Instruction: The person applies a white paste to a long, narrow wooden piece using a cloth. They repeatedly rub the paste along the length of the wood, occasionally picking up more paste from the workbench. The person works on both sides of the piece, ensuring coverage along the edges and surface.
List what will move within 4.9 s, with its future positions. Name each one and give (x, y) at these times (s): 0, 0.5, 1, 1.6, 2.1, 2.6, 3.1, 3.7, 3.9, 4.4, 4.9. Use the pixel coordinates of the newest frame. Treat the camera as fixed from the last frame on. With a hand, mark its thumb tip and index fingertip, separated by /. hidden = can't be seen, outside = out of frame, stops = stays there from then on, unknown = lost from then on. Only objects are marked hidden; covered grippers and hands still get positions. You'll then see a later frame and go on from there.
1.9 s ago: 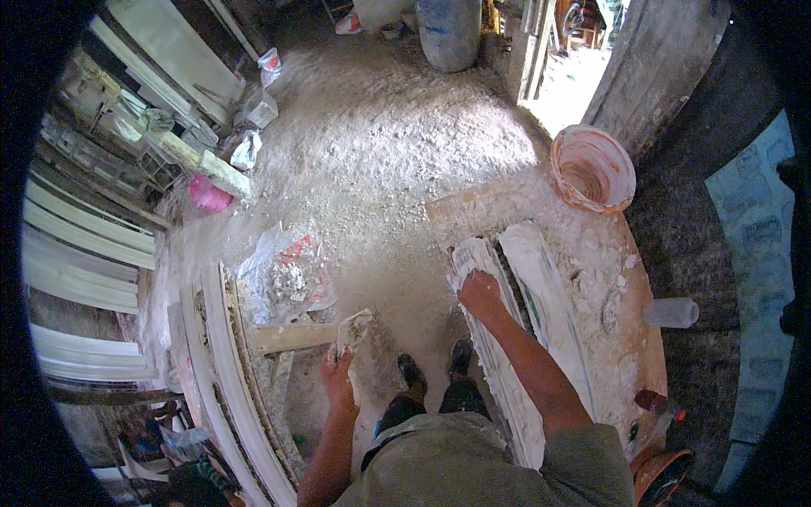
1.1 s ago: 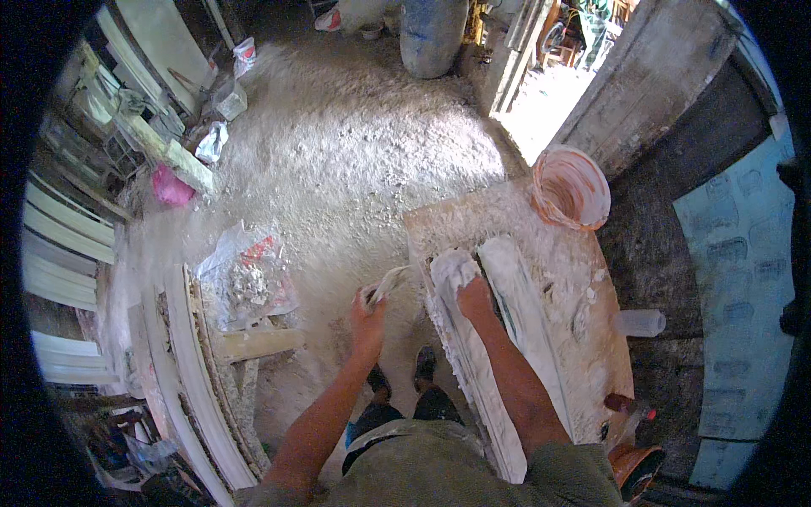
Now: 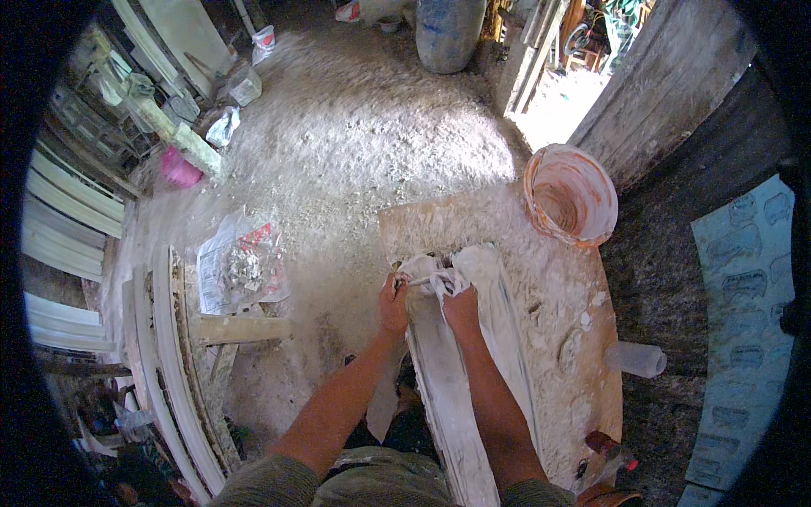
plaster-coated scraper: (419, 279) (442, 351) (473, 423) (490, 493) outside outside outside outside outside outside hidden
left hand: (403, 286)/(405, 282) (425, 354)/(425, 348) (457, 428)/(460, 423) (477, 494)/(479, 490) outside outside outside outside outside outside unknown
right hand: (445, 293)/(451, 281) (460, 355)/(466, 347) (487, 424)/(489, 418) (500, 495)/(504, 487) outside outside outside outside outside outside outside

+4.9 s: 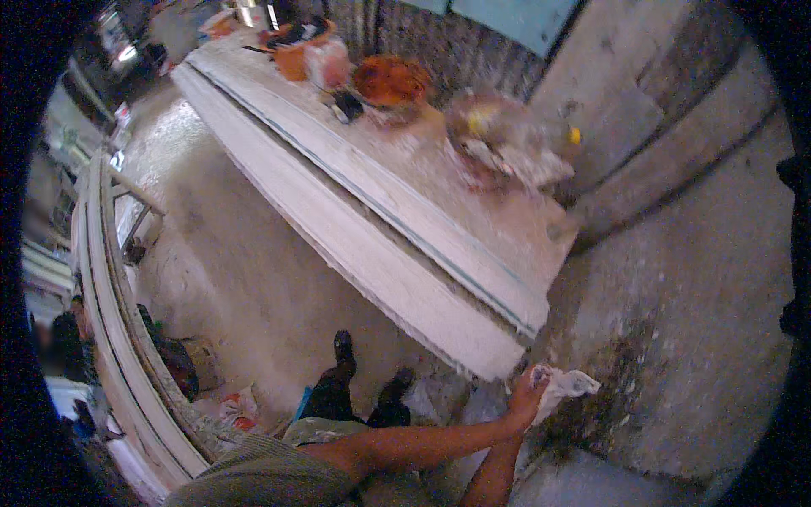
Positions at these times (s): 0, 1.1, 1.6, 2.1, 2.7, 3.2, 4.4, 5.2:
plaster-coated scraper: (564, 382) (143, 170) (131, 145) (123, 130) (138, 114) (177, 73) (186, 77) (195, 84)
left hand: (546, 373)/(544, 362) (140, 171)/(143, 165) (127, 145)/(132, 143) (118, 133)/(121, 130) (135, 112)/(138, 114) (172, 76)/(172, 77) (179, 77)/(180, 78) (190, 90)/(191, 90)
right hand: (512, 395)/(521, 388) (231, 112)/(228, 112) (211, 121)/(214, 111) (194, 80)/(201, 78) (185, 84)/(191, 79) (190, 83)/(191, 79) (194, 76)/(197, 74) (200, 79)/(201, 77)

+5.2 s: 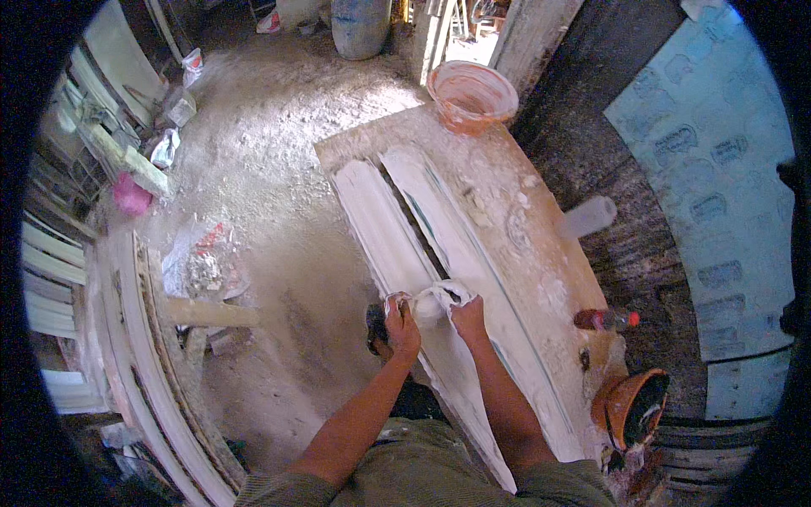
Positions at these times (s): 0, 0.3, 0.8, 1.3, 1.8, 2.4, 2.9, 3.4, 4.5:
plaster-coated scraper: (422, 294) (462, 355) (507, 437) (542, 493) outside outside outside outside outside
left hand: (402, 301)/(402, 296) (443, 363)/(445, 358) (492, 443)/(492, 437) (531, 499)/(531, 496) outside outside outside outside outside
right hand: (442, 299)/(440, 287) (484, 360)/(482, 349) (523, 435)/(523, 427) (553, 490)/(554, 484) outside outside outside outside outside/(575, 502)

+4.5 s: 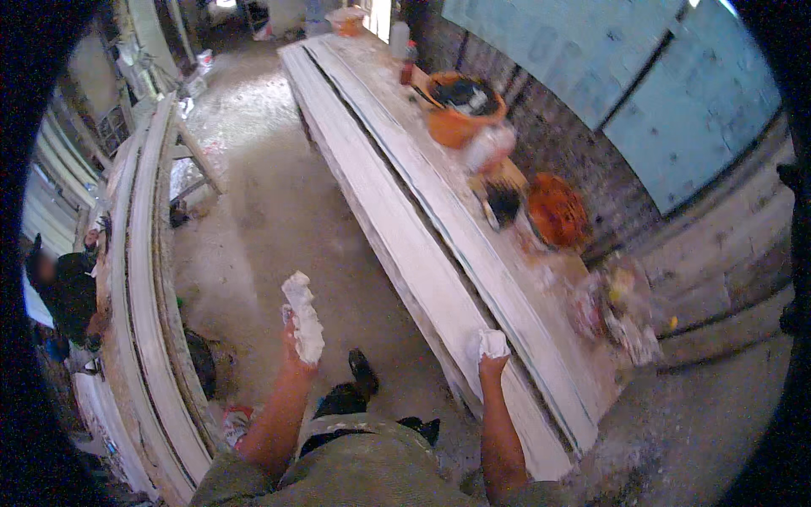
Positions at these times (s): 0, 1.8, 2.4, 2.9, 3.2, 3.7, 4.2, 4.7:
plaster-coated scraper: (302, 317) (213, 95) (258, 63) (291, 51) (291, 56) (291, 52) (295, 57) (307, 74)
left hand: (289, 315)/(300, 308) (206, 97)/(212, 94) (252, 64)/(255, 63) (284, 53)/(285, 52) (285, 58)/(285, 57) (285, 56)/(284, 56) (288, 61)/(288, 61) (299, 77)/(300, 76)
right hand: (483, 350)/(504, 340) (316, 73)/(321, 70) (302, 72)/(308, 67) (303, 51)/(304, 48) (303, 55)/(303, 53) (299, 48)/(300, 47) (302, 54)/(304, 53) (314, 70)/(316, 70)

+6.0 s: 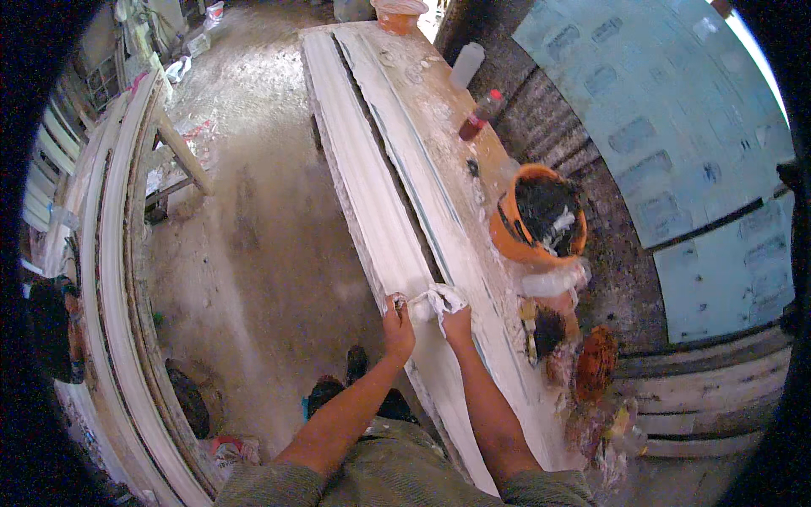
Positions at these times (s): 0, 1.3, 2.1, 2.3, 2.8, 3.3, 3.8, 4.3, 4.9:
plaster-coated scraper: (418, 299) (506, 502) outside outside outside (381, 427) (189, 222) (202, 149) (272, 57)
left hand: (403, 303)/(401, 297) outside/(496, 499) outside outside outside (357, 425)/(372, 421) (178, 230)/(182, 229) (193, 154)/(200, 150) (264, 57)/(265, 59)
right hand: (433, 297)/(434, 290) (519, 500)/(521, 494) outside outside outside (488, 412)/(486, 407) (381, 209)/(382, 211) (343, 95)/(346, 95) (326, 63)/(335, 60)

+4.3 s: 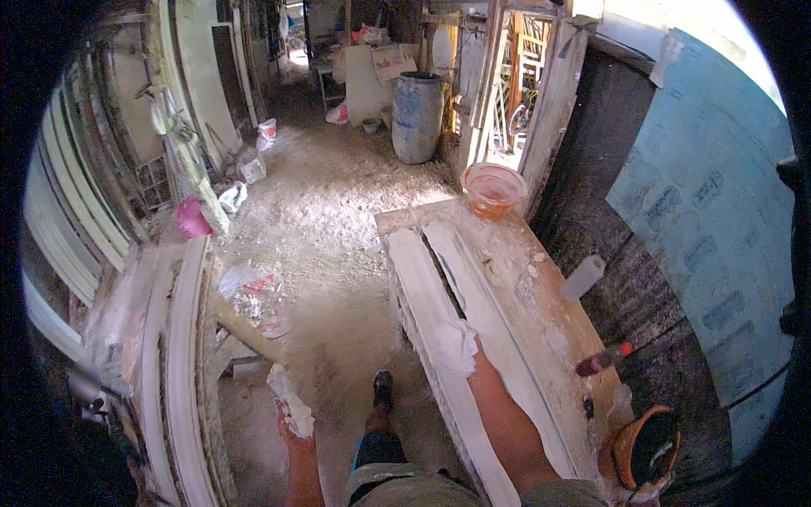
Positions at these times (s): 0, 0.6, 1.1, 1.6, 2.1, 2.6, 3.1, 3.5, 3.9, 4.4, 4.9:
plaster-coated scraper: (290, 399) (350, 261) (397, 233) (403, 238) (403, 245) (423, 292) (461, 383) (490, 452) outside outside hidden
left hand: (280, 405)/(287, 400) (341, 261)/(341, 262) (390, 236)/(387, 234) (393, 238)/(390, 235) (393, 247)/(392, 247) (410, 294)/(409, 292) (446, 388)/(446, 383) (479, 456)/(478, 450) outside outside unknown
right hand: (450, 331)/(453, 329) (414, 262)/(425, 257) (408, 257)/(410, 251) (419, 240)/(421, 235) (419, 243)/(421, 239) (439, 289)/(441, 285) (478, 379)/(480, 372) (510, 446)/(511, 438) outside/(543, 504) outside unknown

